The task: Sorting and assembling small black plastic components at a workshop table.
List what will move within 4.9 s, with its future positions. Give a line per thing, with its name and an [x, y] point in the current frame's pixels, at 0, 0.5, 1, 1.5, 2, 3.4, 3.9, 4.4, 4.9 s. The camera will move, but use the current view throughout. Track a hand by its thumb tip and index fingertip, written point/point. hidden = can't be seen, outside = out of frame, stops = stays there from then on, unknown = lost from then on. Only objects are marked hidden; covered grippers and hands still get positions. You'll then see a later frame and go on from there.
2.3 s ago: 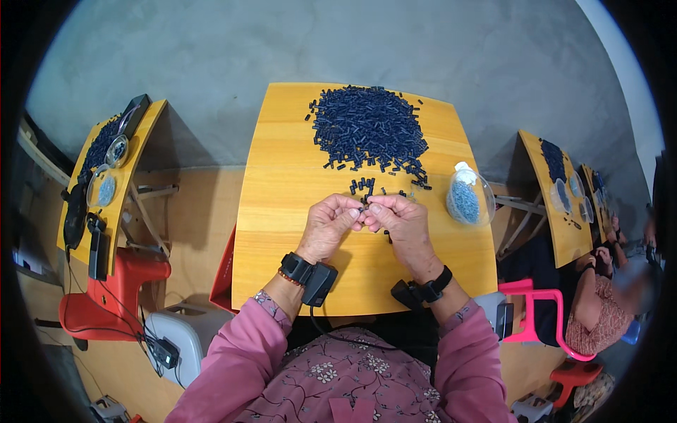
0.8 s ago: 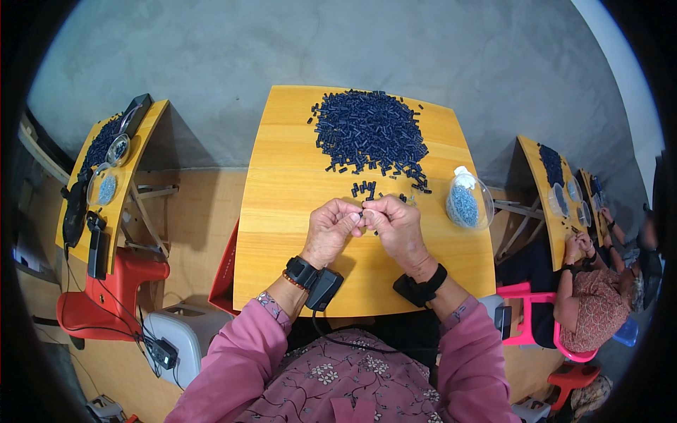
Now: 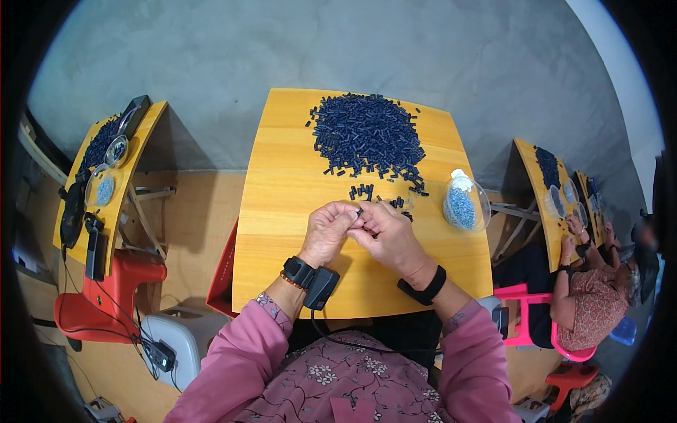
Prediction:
small black plastic tube: [360, 213] [362, 216] [347, 211] [331, 206] [313, 200] hidden hidden hidden hidden
small black plastic tube: hidden hidden hidden hidden hidden [379, 250] [371, 231] stops
left hand: [353, 214]/[357, 212] [356, 217]/[360, 219] [357, 219]/[360, 221] [358, 218]/[362, 219] [313, 210]/[309, 203] [378, 244]/[380, 239] [366, 231]/[369, 227] stops
right hand: [357, 230]/[362, 205] [363, 227]/[365, 209] [360, 228]/[365, 221] [358, 228]/[363, 219] [399, 251]/[400, 244] [386, 252]/[388, 247] [395, 210]/[395, 206] [387, 214]/[390, 213] [394, 206]/[394, 206]

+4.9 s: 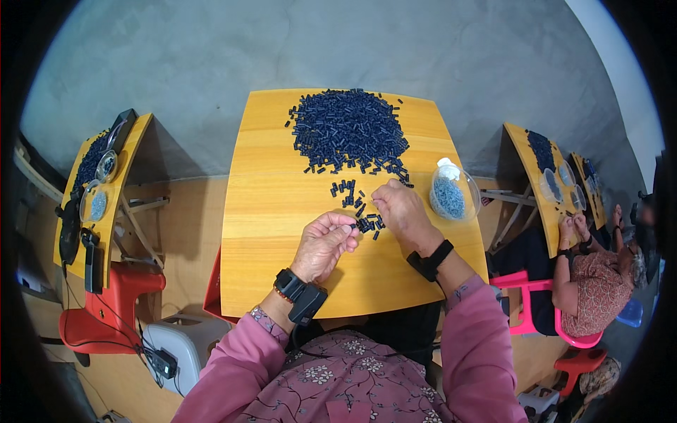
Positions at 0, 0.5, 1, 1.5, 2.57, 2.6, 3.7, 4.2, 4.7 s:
right hand: [378, 200]/[378, 200] [374, 203]/[377, 203] [372, 226]/[375, 226] [367, 237]/[362, 231] [370, 232]/[368, 226] [370, 232]/[368, 226] [368, 238]/[366, 229] [369, 235]/[369, 230] [373, 237]/[371, 232]

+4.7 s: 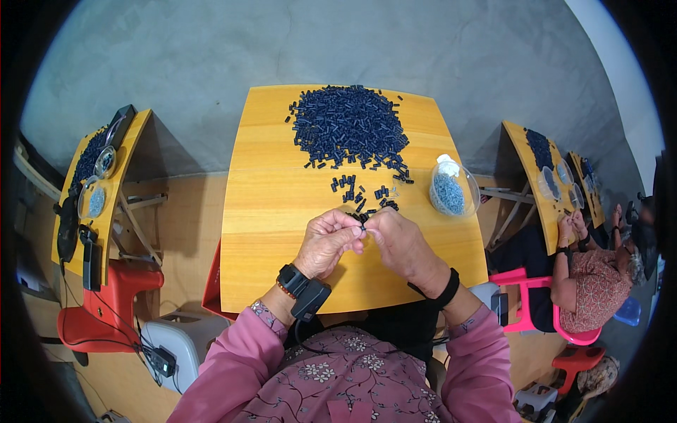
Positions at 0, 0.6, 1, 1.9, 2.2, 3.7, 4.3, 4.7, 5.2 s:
small black plastic tube: [363, 227] [359, 224] [371, 243] [337, 213] [328, 206] [336, 205] [357, 219] [361, 221] [362, 222]
left hand: [356, 229]/[355, 226] [352, 227]/[352, 222] [368, 243]/[368, 242] [340, 217]/[340, 211] [330, 208]/[330, 203] [336, 205]/[336, 200] [353, 219]/[354, 216] [355, 222]/[357, 221] [356, 223]/[360, 222]
right hand: [374, 232]/[373, 226] [372, 235]/[368, 225] [381, 250]/[378, 241] [400, 222]/[398, 215] [395, 222]/[393, 214] [370, 183]/[372, 180] [370, 216]/[364, 211] stops

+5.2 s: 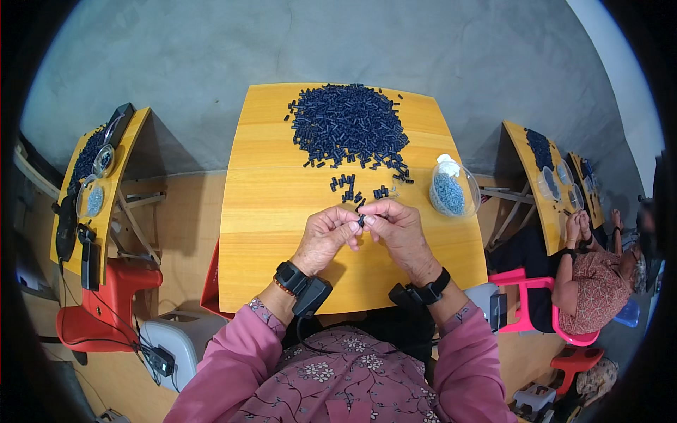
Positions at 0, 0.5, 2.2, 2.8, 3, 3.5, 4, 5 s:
small black plastic tube: [361, 222] [359, 222] [359, 226] [362, 226] [359, 226] [358, 226] [358, 226] [341, 215]
left hand: [355, 223]/[359, 222] [354, 224]/[357, 223] [352, 223]/[357, 223] [353, 225]/[357, 227] [352, 227]/[355, 228] [350, 227]/[354, 229] [351, 226]/[354, 228] [335, 220]/[339, 221]
right hand: [368, 218]/[362, 212] [367, 218]/[362, 212] [354, 240]/[355, 220] [357, 236]/[361, 222] [356, 237]/[360, 224] [354, 237]/[355, 222] [355, 236]/[360, 226] [382, 249]/[384, 238]

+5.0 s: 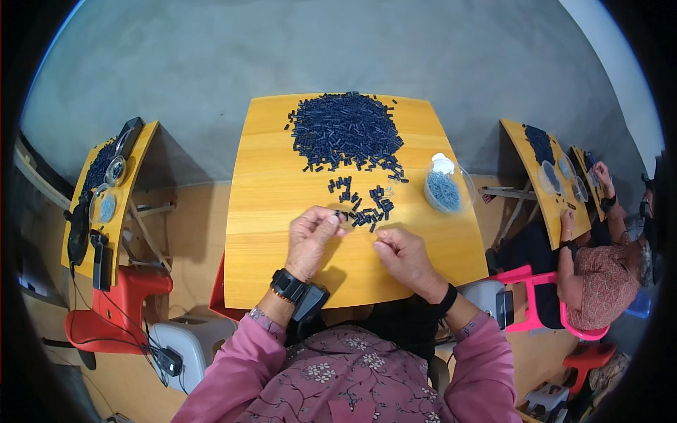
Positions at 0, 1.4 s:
left hand: [332, 218]/[335, 219] [311, 240]/[311, 235]

